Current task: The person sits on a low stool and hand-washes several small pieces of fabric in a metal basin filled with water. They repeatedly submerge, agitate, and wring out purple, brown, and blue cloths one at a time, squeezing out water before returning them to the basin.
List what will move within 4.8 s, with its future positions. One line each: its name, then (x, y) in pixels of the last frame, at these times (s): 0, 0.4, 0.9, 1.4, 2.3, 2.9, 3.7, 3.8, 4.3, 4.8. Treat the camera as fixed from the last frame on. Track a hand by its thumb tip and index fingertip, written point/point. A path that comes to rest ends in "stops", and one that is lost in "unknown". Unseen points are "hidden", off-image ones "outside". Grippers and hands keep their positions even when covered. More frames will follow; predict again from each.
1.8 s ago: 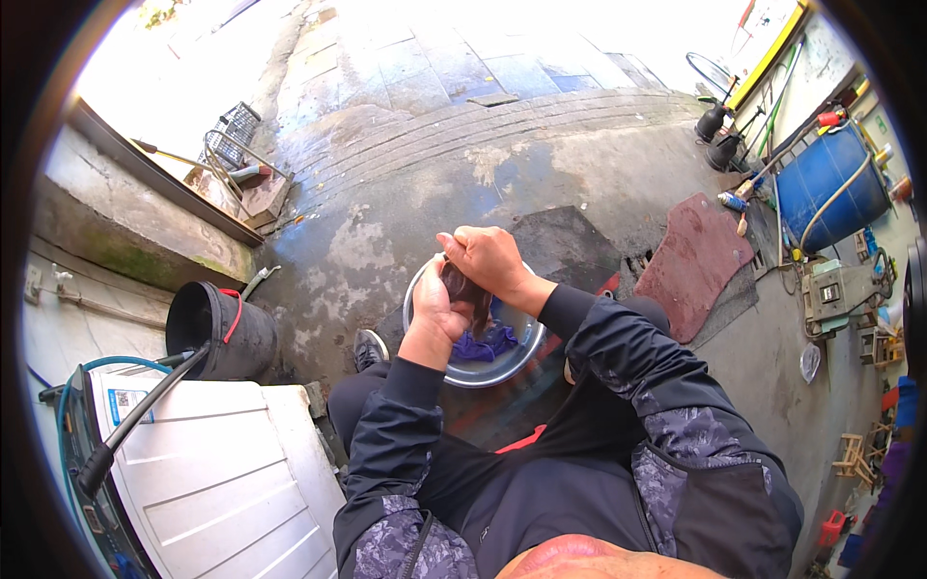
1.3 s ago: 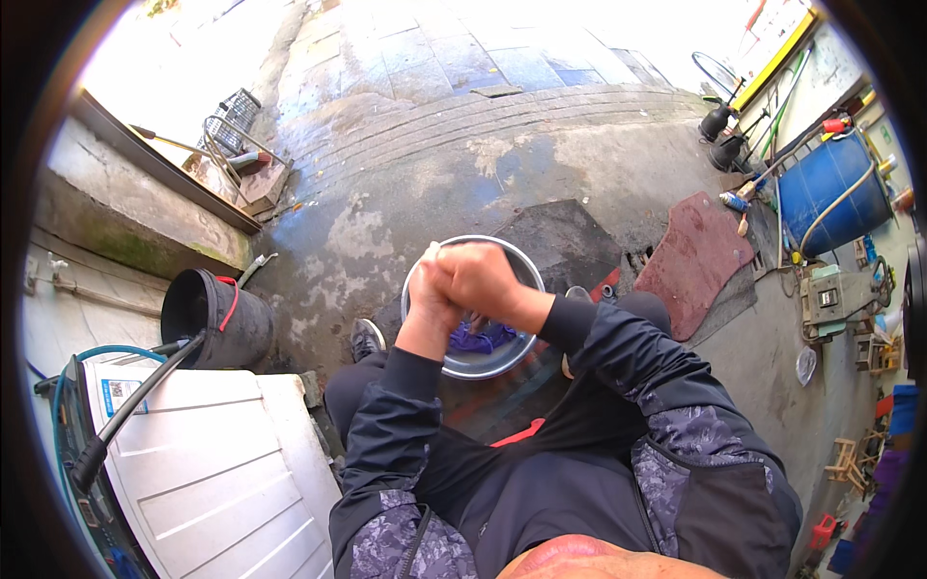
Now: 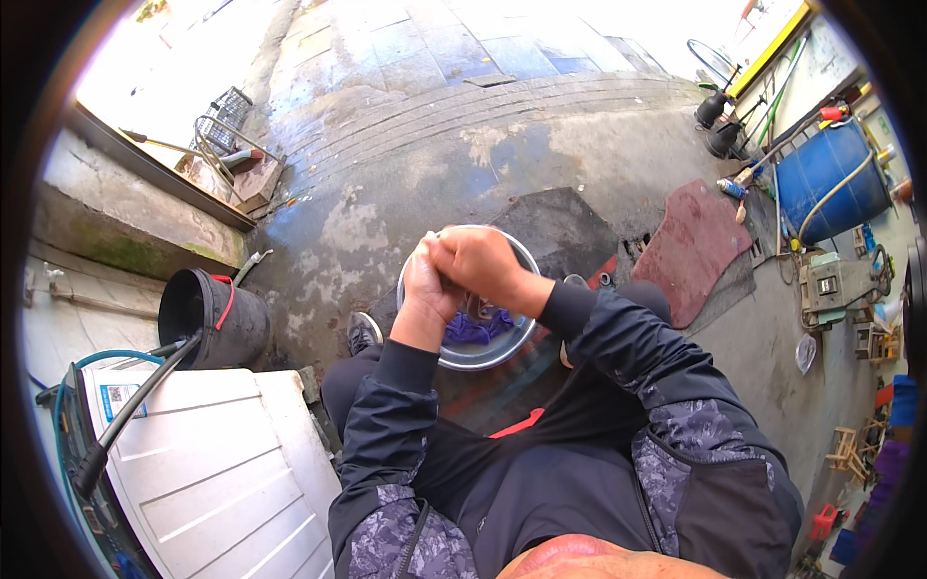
dark brown cloth: (477, 304) (472, 297) (465, 275) (464, 289) (468, 314) (463, 276) (455, 288) (461, 294) (429, 279) (460, 278)
left hand: (433, 230)/(447, 234) (432, 231)/(448, 235) (434, 231)/(449, 232) (421, 234)/(435, 235) (420, 230)/(439, 238) (423, 239)/(445, 242) (394, 231)/(414, 232) (396, 232)/(416, 232) (422, 233)/(442, 238) (428, 234)/(447, 240)
right hand: (429, 243)/(452, 252) (429, 239)/(452, 250) (436, 225)/(460, 231) (435, 238)/(441, 231) (425, 272)/(445, 270) (439, 226)/(459, 229) (437, 256)/(429, 241) (441, 253)/(431, 241) (424, 281)/(429, 270) (438, 234)/(452, 243)

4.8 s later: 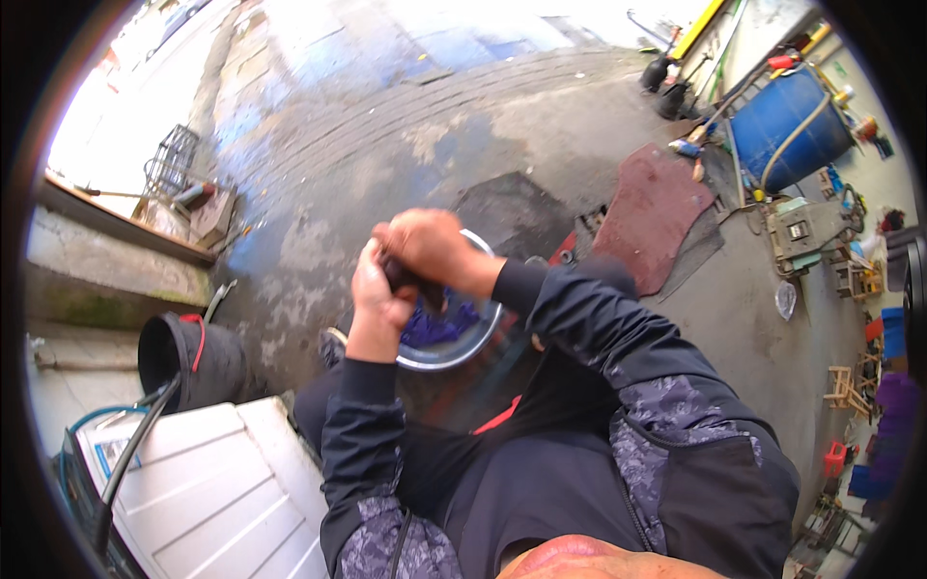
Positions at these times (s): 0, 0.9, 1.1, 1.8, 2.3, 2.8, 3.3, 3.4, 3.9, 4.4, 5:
dark brown cloth: (410, 281) (409, 284) (410, 278) (420, 281) (423, 306) (420, 269) (394, 261) (391, 258) (391, 253) (430, 266) (409, 258)
left hand: (373, 242)/(392, 245) (342, 233)/(377, 229) (339, 229)/(368, 225) (380, 240)/(408, 236) (371, 234)/(398, 229) (416, 230)/(406, 229) (331, 222)/(345, 225) (311, 223)/(328, 224) (322, 219)/(331, 228) (421, 254)/(387, 216) (406, 239)/(389, 237)
right hand: (378, 241)/(395, 247) (367, 266)/(373, 221) (377, 243)/(384, 230) (374, 249)/(391, 245) (371, 251)/(385, 250) (384, 205)/(403, 208) (416, 264)/(415, 240) (434, 258)/(432, 237) (410, 231)/(406, 224) (402, 250)/(393, 235) (392, 241)/(394, 207)

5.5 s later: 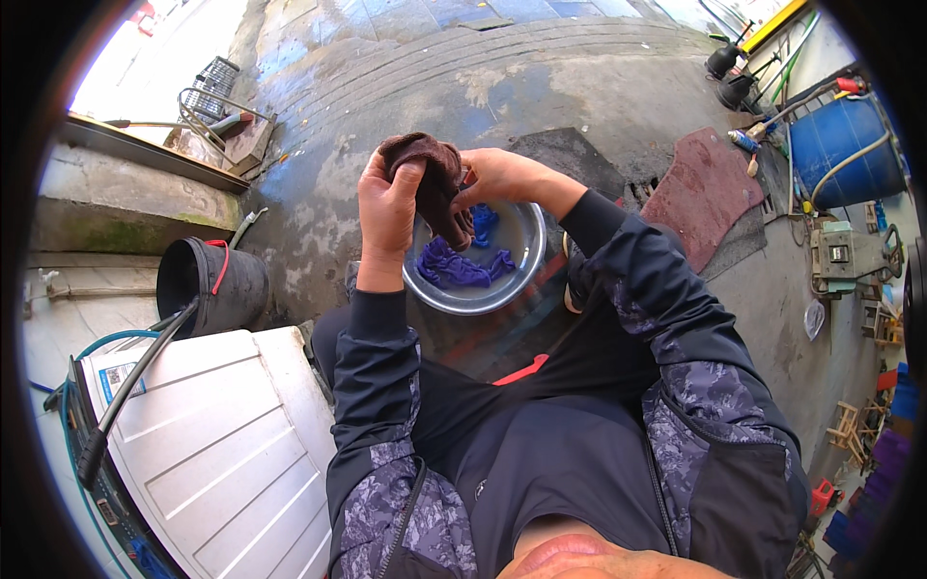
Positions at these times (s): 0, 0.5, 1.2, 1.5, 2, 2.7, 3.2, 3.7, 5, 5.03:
dark brown cloth: (436, 181) (437, 184) (435, 191) (437, 195) (433, 200) (428, 193) (432, 191) (423, 182) (433, 188) (439, 189)
left hand: (417, 158)/(416, 141) (413, 157)/(413, 139) (406, 165)/(404, 143) (402, 168)/(393, 144) (376, 166)/(370, 146) (410, 167)/(433, 166) (393, 159)/(414, 156) (398, 149)/(412, 150) (400, 169)/(409, 161) (404, 172)/(416, 165)
right hand: (453, 209)/(444, 177) (449, 206)/(447, 191) (438, 199)/(450, 188) (446, 216)/(448, 194) (465, 181)/(482, 167) (434, 198)/(424, 186) (433, 194)/(439, 167) (436, 235)/(438, 210) (473, 176)/(458, 168) (471, 175)/(456, 167)

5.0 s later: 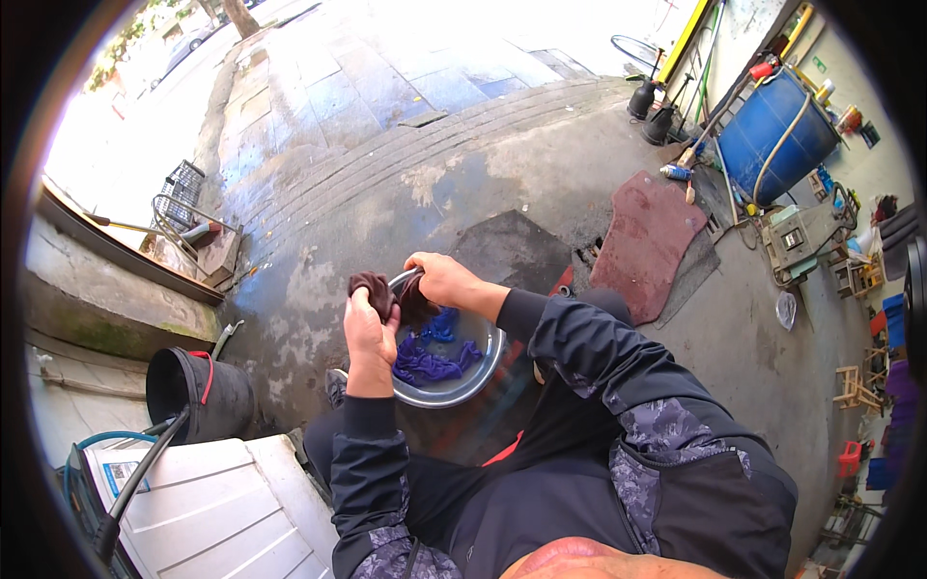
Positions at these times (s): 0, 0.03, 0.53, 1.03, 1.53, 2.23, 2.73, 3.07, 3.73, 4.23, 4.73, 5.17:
dark brown cloth: (391, 297) (397, 297) (399, 325) (402, 304) (416, 314) (410, 311) (428, 314) (428, 317) (425, 320) (413, 310) (397, 303) (404, 314)
left hand: (360, 284)/(367, 275) (364, 286)/(374, 277) (387, 283)/(409, 280) (373, 274)/(403, 263) (381, 268)/(407, 270) (376, 272)/(386, 272) (396, 271)/(405, 276) (390, 272)/(399, 279) (386, 276)/(400, 284) (368, 269)/(386, 274) (347, 265)/(368, 266) (346, 265)/(370, 263)
right hand: (425, 281)/(411, 275) (423, 280)/(409, 274) (395, 337)/(386, 324) (392, 286)/(392, 263) (398, 281)/(394, 274) (398, 295)/(387, 261) (406, 257)/(402, 274) (406, 265)/(403, 278) (403, 271)/(401, 284) (387, 274)/(390, 270) (403, 330)/(388, 293) (390, 316)/(384, 288)

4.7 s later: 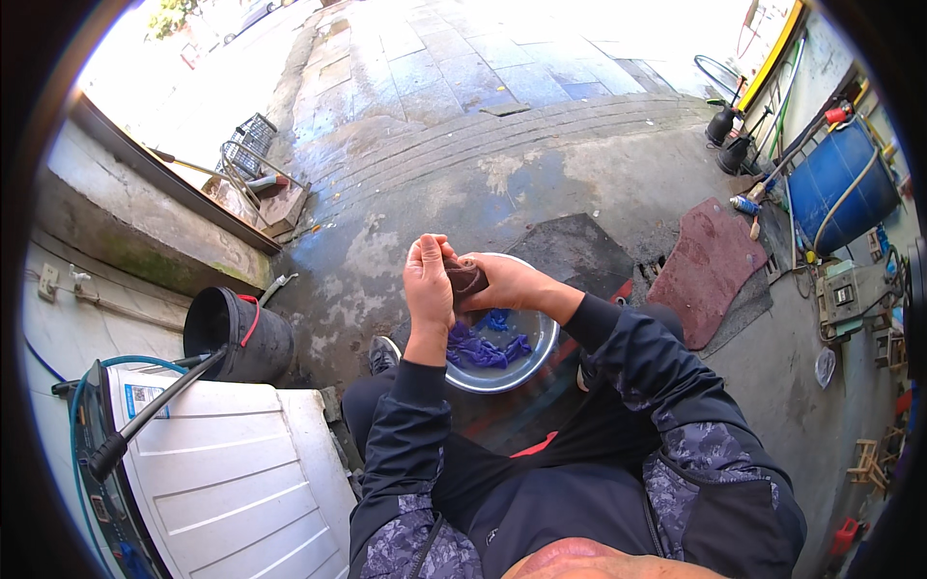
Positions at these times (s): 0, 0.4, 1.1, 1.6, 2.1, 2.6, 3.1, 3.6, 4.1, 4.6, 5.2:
dark brown cloth: (465, 282) (471, 293) (473, 260) (485, 264) (465, 252) (460, 261) (463, 261) (474, 265) (498, 284) (489, 290) (487, 277)
left hand: (423, 236)/(442, 241) (423, 235)/(447, 238) (441, 236)/(447, 229) (486, 264)/(466, 235) (443, 236)/(443, 234) (406, 233)/(410, 235) (413, 231)/(412, 226) (432, 238)/(432, 226) (469, 256)/(444, 240) (473, 256)/(473, 249) (460, 250)/(455, 247)
right hand: (466, 310)/(456, 271) (456, 293)/(453, 265) (475, 239)/(465, 225) (471, 241)/(463, 235) (474, 225)/(467, 225) (483, 233)/(473, 226) (493, 244)/(478, 233) (471, 236)/(473, 235) (469, 243)/(466, 242) (466, 250)/(464, 249) (467, 246)/(470, 241)

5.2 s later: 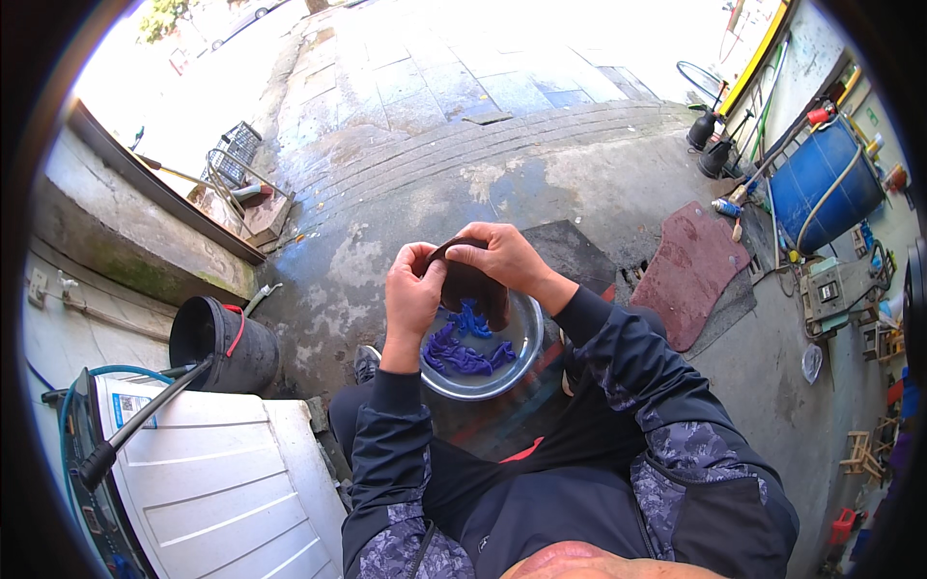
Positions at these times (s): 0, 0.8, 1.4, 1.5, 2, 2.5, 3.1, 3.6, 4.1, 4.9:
dark brown cloth: (471, 284) (453, 288) (459, 283) (464, 285) (475, 284) (458, 282) (441, 275) (454, 294) (466, 306) (468, 299)
left hand: (444, 257)/(438, 254) (421, 256)/(413, 247) (430, 260)/(431, 244) (444, 265)/(443, 244) (475, 278)/(463, 253) (427, 249)/(437, 246) (392, 244)/(419, 241) (426, 254)/(455, 261) (424, 257)/(456, 253) (439, 263)/(466, 261)
right hand: (450, 253)/(453, 248) (471, 295)/(469, 287) (470, 249)/(463, 245) (469, 245)/(462, 241) (470, 246)/(461, 243) (458, 256)/(458, 246) (460, 278)/(454, 277) (435, 269)/(446, 280) (431, 266)/(454, 272) (450, 241)/(464, 255)

